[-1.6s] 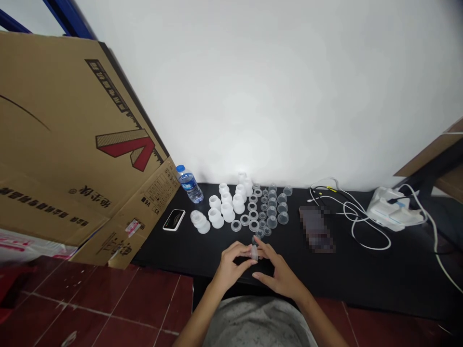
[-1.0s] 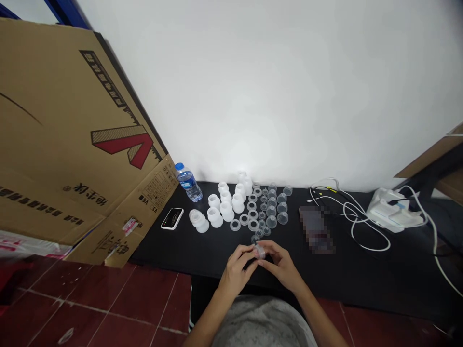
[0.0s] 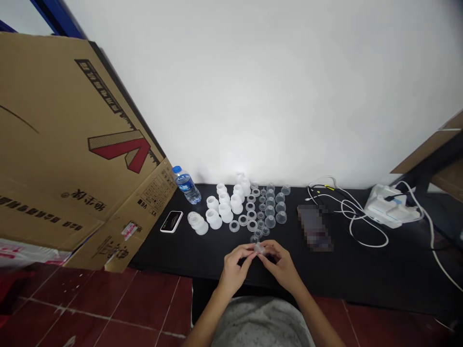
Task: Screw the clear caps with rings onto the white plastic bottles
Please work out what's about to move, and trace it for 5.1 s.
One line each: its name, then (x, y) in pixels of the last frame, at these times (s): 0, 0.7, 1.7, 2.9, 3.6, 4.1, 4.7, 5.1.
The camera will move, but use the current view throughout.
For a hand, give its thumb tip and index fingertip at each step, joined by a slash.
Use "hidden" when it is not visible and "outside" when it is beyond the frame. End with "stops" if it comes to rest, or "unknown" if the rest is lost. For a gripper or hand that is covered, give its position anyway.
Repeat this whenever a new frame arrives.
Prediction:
white plastic bottle: (226, 213) (226, 213) (226, 213) (227, 216) (245, 249) (243, 248) (240, 246) (238, 246)
clear silicone nipple: (257, 248) (256, 250) (255, 253) (265, 253) (270, 247) (267, 243) (263, 247) (261, 249)
left hand: (253, 254)/(256, 257) (252, 253)/(254, 256) (249, 252)/(252, 254) (226, 221)/(226, 214) (247, 256)/(240, 240) (243, 254)/(235, 238) (236, 248)/(230, 232) (233, 245)/(228, 232)
right hand: (259, 254)/(259, 247) (260, 256)/(263, 245) (254, 259)/(255, 247) (268, 244)/(263, 247) (270, 245)/(270, 243) (268, 246)/(266, 241) (261, 251)/(260, 245) (260, 253)/(259, 248)

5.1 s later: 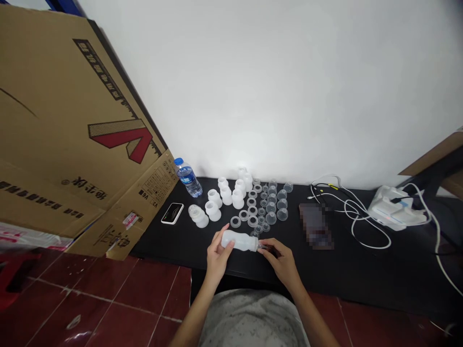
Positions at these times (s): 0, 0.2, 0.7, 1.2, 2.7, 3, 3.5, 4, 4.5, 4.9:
translucent screw ring: (255, 244) (254, 244) (259, 247) (259, 249) (261, 249) (257, 244) (257, 244) (257, 242) (248, 227) (254, 235)
clear silicone nipple: (261, 245) (260, 246) (264, 249) (264, 250) (267, 249) (264, 244) (264, 245) (264, 243) (254, 224) (260, 234)
clear dome cap: (271, 218) (271, 218) (271, 218) (271, 218) (271, 218) (271, 218) (271, 218) (271, 218) (270, 218) (278, 230)
left hand: (233, 239)/(229, 226) (233, 238)/(230, 227) (239, 245)/(235, 232) (239, 246)/(234, 232) (241, 249)/(238, 235) (237, 245)/(232, 231) (237, 244)/(232, 231) (236, 244)/(231, 232) (237, 243)/(226, 234) (236, 241)/(227, 230)
right hand: (260, 249)/(259, 244) (260, 249)/(258, 244) (266, 242)/(264, 261) (266, 243)/(269, 263) (257, 254)/(258, 246) (263, 248)/(263, 241) (268, 243)/(266, 243) (271, 240)/(268, 246) (271, 228)/(270, 216) (275, 230)/(277, 223)

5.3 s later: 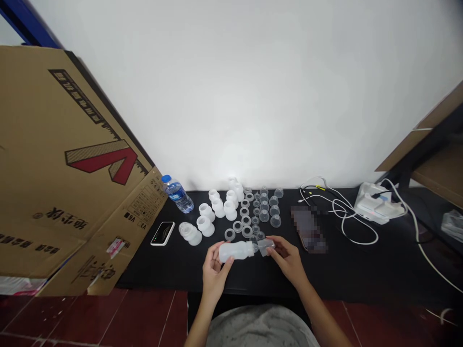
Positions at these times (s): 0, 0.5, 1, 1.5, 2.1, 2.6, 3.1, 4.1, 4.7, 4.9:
white plastic bottle: (236, 252) (239, 253) (236, 253) (243, 256) (230, 255) (199, 243) stops
translucent screw ring: (251, 249) (254, 249) (252, 252) (258, 252) (231, 249) (195, 238) stops
clear silicone nipple: (257, 247) (260, 247) (260, 251) (266, 250) (234, 244) hidden hidden hidden hidden hidden
clear dome cap: (265, 247) (262, 247) (259, 251) (264, 250) (233, 245) (193, 236) stops
translucent screw ring: (229, 234) (229, 234) (229, 234) (229, 234) (229, 234) (229, 234) (229, 234) (243, 254) (249, 260) (249, 262)
clear silicone nipple: (250, 246) (250, 246) (250, 246) (250, 246) (250, 246) (250, 246) (250, 246) (246, 253) (245, 261) (246, 264)
left hand: (231, 256)/(223, 244) (235, 257)/(227, 245) (233, 257)/(227, 244) (243, 265)/(235, 251) (235, 260)/(229, 249) (204, 251)/(196, 245) (229, 262)/(228, 249) (244, 263)/(235, 254) (247, 267)/(247, 255) (247, 271)/(251, 258)
right hand: (268, 247)/(266, 239) (265, 251)/(263, 241) (262, 256)/(260, 248) (267, 252)/(266, 245) (263, 252)/(259, 250) (256, 255)/(254, 254) (249, 249)/(248, 248) (249, 263)/(244, 250) (247, 273)/(244, 247) (246, 276)/(242, 249)

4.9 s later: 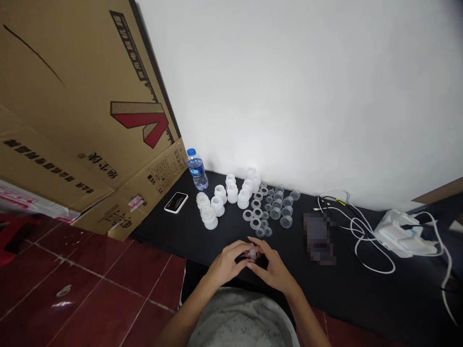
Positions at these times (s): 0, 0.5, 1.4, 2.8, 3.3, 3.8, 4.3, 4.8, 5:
white plastic bottle: (218, 206) (218, 206) (217, 206) (237, 236) (236, 235) (240, 240) (241, 243) (242, 245) (239, 247)
translucent screw ring: (252, 253) (253, 248) (253, 251) (263, 242) (255, 245) (254, 247) (256, 250) stops
clear silicone nipple: (250, 254) (249, 249) (247, 249) (269, 248) (261, 250) (260, 251) stops
left hand: (250, 259)/(256, 250) (252, 258)/(253, 243) (227, 223)/(232, 216) (239, 248)/(234, 232) (234, 243)/(229, 226) (234, 241)/(231, 225) (235, 239)/(233, 227) stops
right hand: (249, 264)/(249, 239) (254, 255)/(253, 238) (250, 253)/(250, 244) (270, 253)/(269, 247) (265, 254)/(264, 253) (261, 254)/(260, 252) (262, 253)/(262, 253) stops

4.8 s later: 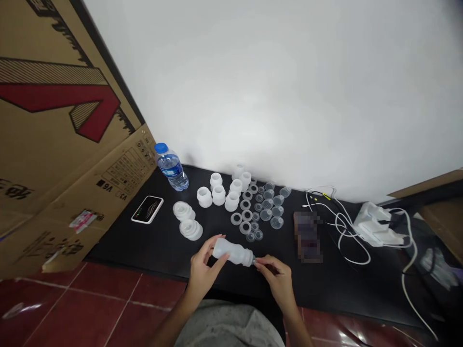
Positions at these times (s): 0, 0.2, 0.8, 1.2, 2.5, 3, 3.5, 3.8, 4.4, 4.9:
white plastic bottle: (231, 252) (231, 254) (234, 257) (236, 257) (238, 262) (246, 262) (241, 266) (229, 259) (225, 250) (226, 251)
translucent screw ring: (248, 258) (247, 260) (250, 262) (253, 262) (256, 263) (263, 261) (258, 266) (245, 254) (239, 240) (241, 244)
clear silicone nipple: (255, 261) (253, 263) (256, 264) (258, 264) (262, 263) (268, 260) (264, 265) (252, 251) (244, 235) (248, 240)
clear dome cap: (276, 222) (276, 222) (276, 222) (276, 222) (276, 222) (276, 222) (276, 222) (276, 222) (276, 222) (268, 244)
left hand: (226, 252)/(221, 237) (226, 253)/(220, 238) (228, 257)/(222, 242) (230, 257)/(225, 242) (239, 264)/(239, 257) (245, 267)/(247, 255) (242, 269)/(246, 258) (229, 261)/(231, 249) (227, 256)/(223, 242) (226, 255)/(223, 244)
right hand: (256, 263)/(255, 263) (256, 264)/(254, 265) (263, 259)/(262, 280) (261, 261)/(257, 272) (250, 271)/(251, 256) (258, 266)/(256, 253) (253, 277)/(252, 257) (247, 272)/(247, 257) (280, 234)/(280, 228) (266, 244)/(268, 244)

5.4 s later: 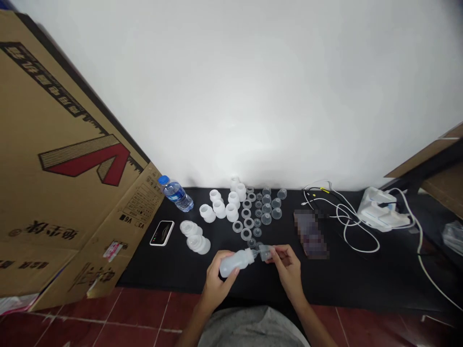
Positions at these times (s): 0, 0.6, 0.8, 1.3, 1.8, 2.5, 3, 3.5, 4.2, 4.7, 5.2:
white plastic bottle: (235, 262) (236, 261) (241, 263) (251, 271) (229, 259) (211, 234) stops
translucent screw ring: (249, 255) (251, 256) (255, 258) (264, 262) (229, 256) (208, 231) stops
clear silicone nipple: (255, 253) (257, 255) (260, 255) (266, 256) (231, 251) hidden hidden hidden hidden hidden hidden
clear dome cap: (265, 254) (258, 256) (260, 255) (267, 258) (229, 253) (206, 229) stops
translucent screw ring: (246, 234) (246, 234) (246, 234) (246, 234) (246, 234) (246, 234) (246, 234) (251, 233) (252, 235) (249, 247) (242, 249)
clear silicone nipple: (252, 243) (252, 243) (252, 243) (252, 243) (252, 243) (252, 243) (260, 237) (260, 236) (265, 258) (258, 256) (255, 259)
left hand: (235, 266)/(234, 257) (235, 265)/(233, 257) (238, 267)/(237, 256) (252, 278)/(250, 259) (233, 260)/(228, 248) (233, 258)/(215, 242) (240, 247)/(228, 229) (244, 253)/(249, 237) (255, 238)/(252, 228) (249, 251)/(247, 238) (243, 246)/(243, 239)
right hand: (272, 249)/(273, 252) (260, 262)/(262, 257) (261, 262)/(263, 261) (269, 262)/(270, 258) (261, 264)/(258, 265) (256, 246)/(256, 240) (257, 238)/(257, 238) (261, 239)/(259, 238) (269, 257)/(266, 246) (256, 254)/(259, 255) (255, 257)/(255, 257)

